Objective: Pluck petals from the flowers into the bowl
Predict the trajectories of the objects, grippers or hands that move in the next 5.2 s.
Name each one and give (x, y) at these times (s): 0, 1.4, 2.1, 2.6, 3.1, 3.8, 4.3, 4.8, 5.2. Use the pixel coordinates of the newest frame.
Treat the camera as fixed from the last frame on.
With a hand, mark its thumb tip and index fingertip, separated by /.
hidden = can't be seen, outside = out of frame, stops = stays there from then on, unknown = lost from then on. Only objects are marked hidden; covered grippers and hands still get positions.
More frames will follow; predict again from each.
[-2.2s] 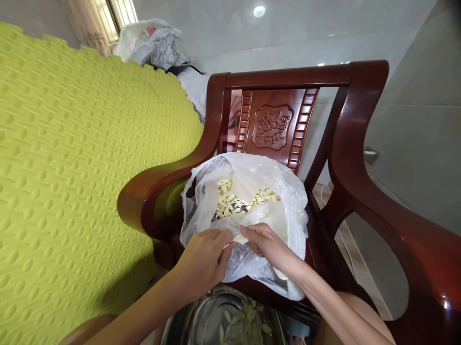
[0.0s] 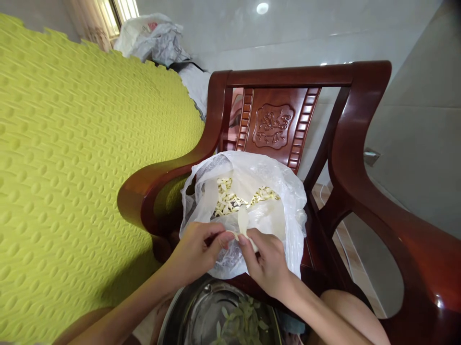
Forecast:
pale flower petal cluster: (243, 230) (239, 225) (231, 218) (235, 228) (240, 223) (253, 232) (237, 227) (235, 222) (253, 219)
left hand: (234, 235)/(223, 254) (217, 223)/(226, 231) (204, 222)/(210, 225) (220, 240)/(225, 245) (224, 232)/(232, 230) (227, 227)/(220, 232) (237, 243)/(233, 246) (233, 224)/(233, 230) (164, 180)/(160, 181)
right hand: (241, 240)/(248, 258) (238, 232)/(250, 255) (242, 224)/(236, 213) (249, 219)/(242, 234) (256, 208)/(249, 224) (250, 219)/(243, 224) (237, 237)/(241, 251) (237, 228)/(247, 245) (253, 217)/(254, 229)

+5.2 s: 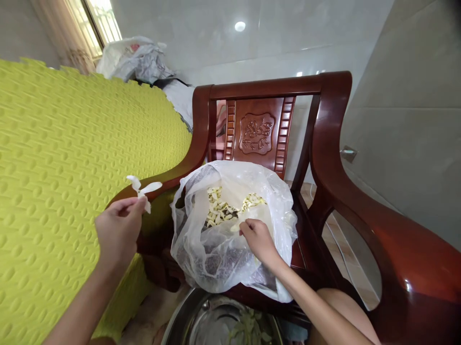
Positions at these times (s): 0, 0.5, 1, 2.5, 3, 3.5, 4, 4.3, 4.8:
pale flower petal cluster: (240, 227) (231, 238) (217, 233) (222, 237) (225, 234) (255, 210) (215, 246) (213, 248) (228, 232)
left hand: (148, 198)/(145, 198) (212, 254)/(214, 270) (216, 247)/(215, 259) (222, 248)/(222, 254) (220, 248)/(217, 256) (194, 252)/(188, 262) (209, 248)/(213, 248) (209, 243)/(206, 256) (206, 234)/(204, 242)
right hand: (239, 225)/(242, 237) (224, 241)/(239, 259) (227, 230)/(233, 234) (220, 246)/(232, 249) (222, 242)/(233, 250) (249, 212)/(263, 227) (213, 259)/(218, 262) (211, 254)/(220, 269) (238, 221)/(238, 232)

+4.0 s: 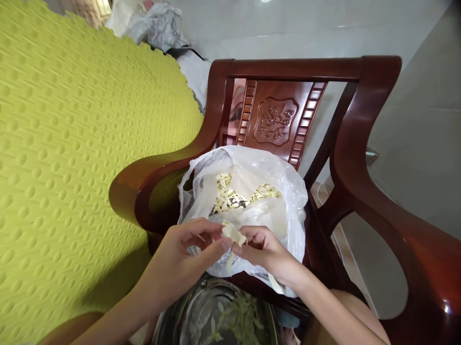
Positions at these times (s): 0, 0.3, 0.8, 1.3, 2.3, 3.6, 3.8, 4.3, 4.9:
pale flower petal cluster: (233, 236) (232, 237) (247, 222) (318, 194) (261, 229) (233, 255) (236, 240) (235, 237) (240, 234)
left hand: (229, 238)/(230, 238) (228, 232)/(223, 246) (225, 222)/(220, 230) (208, 201)/(200, 204) (248, 226)/(235, 233) (219, 270)/(226, 251) (227, 245)/(233, 233) (227, 235)/(226, 246) (233, 237)/(225, 253)
right hand: (232, 249)/(234, 253) (229, 244)/(236, 260) (257, 211)/(255, 223) (307, 192)/(306, 199) (243, 231)/(258, 234) (233, 271)/(239, 264) (230, 260)/(238, 270) (237, 239)/(236, 256) (234, 246)/(230, 229)

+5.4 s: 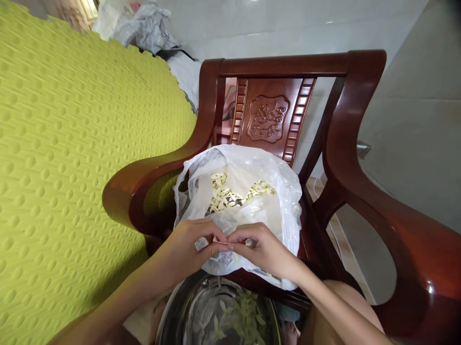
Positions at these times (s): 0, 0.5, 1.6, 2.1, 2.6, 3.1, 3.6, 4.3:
pale flower petal cluster: (230, 240) (233, 233) (223, 277) (237, 237) (239, 233) (235, 244) (233, 219) (232, 233)
left hand: (228, 243)/(227, 241) (234, 243)/(233, 230) (218, 270)/(226, 266) (229, 236)/(231, 247) (233, 246)/(231, 255) (234, 234)/(230, 237) (203, 205)/(197, 211) (226, 220)/(226, 216)
right hand: (227, 246)/(223, 251) (230, 241)/(239, 245) (231, 263)/(232, 257) (236, 230)/(227, 214) (236, 227)/(241, 219) (232, 231)/(234, 225) (244, 211)/(254, 211) (234, 222)/(242, 213)

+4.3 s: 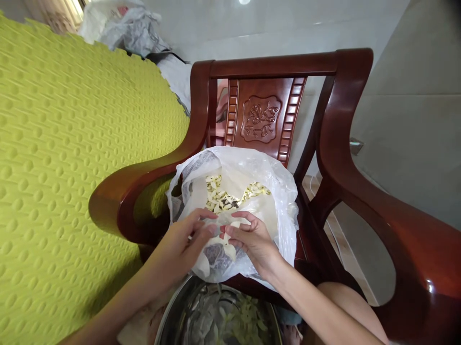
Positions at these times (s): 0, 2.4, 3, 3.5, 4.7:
pale flower petal cluster: (225, 240) (235, 230) (235, 237) (236, 234) (225, 239)
right hand: (227, 228)/(236, 217) (238, 220)/(250, 214) (235, 222)/(253, 222) (239, 212)/(250, 220) (229, 235)/(222, 234)

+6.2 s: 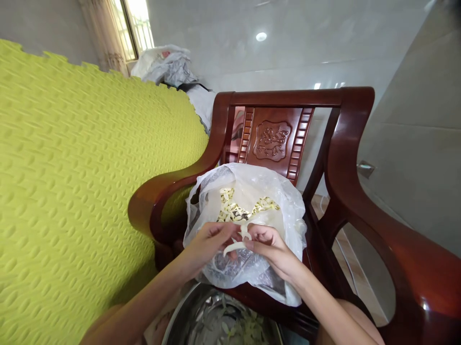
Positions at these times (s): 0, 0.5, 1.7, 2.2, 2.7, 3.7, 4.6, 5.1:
pale flower petal cluster: (241, 238) (239, 237) (215, 304) (221, 327) hidden hidden hidden hidden
pale flower petal cluster: hidden hidden hidden hidden hidden (229, 210) (224, 228) (221, 234)
left hand: (243, 229)/(250, 240) (242, 237)/(236, 243) (206, 311)/(201, 299) (200, 314)/(196, 312) (212, 334)/(199, 320) (215, 242)/(212, 236) (233, 237)/(227, 235) (229, 232)/(226, 233)
right hand: (245, 244)/(249, 246) (244, 243)/(245, 242) (218, 331)/(220, 313) (225, 318)/(215, 300) (220, 236)/(220, 238) (234, 207)/(234, 210) (229, 236)/(231, 237) (236, 236)/(232, 237)

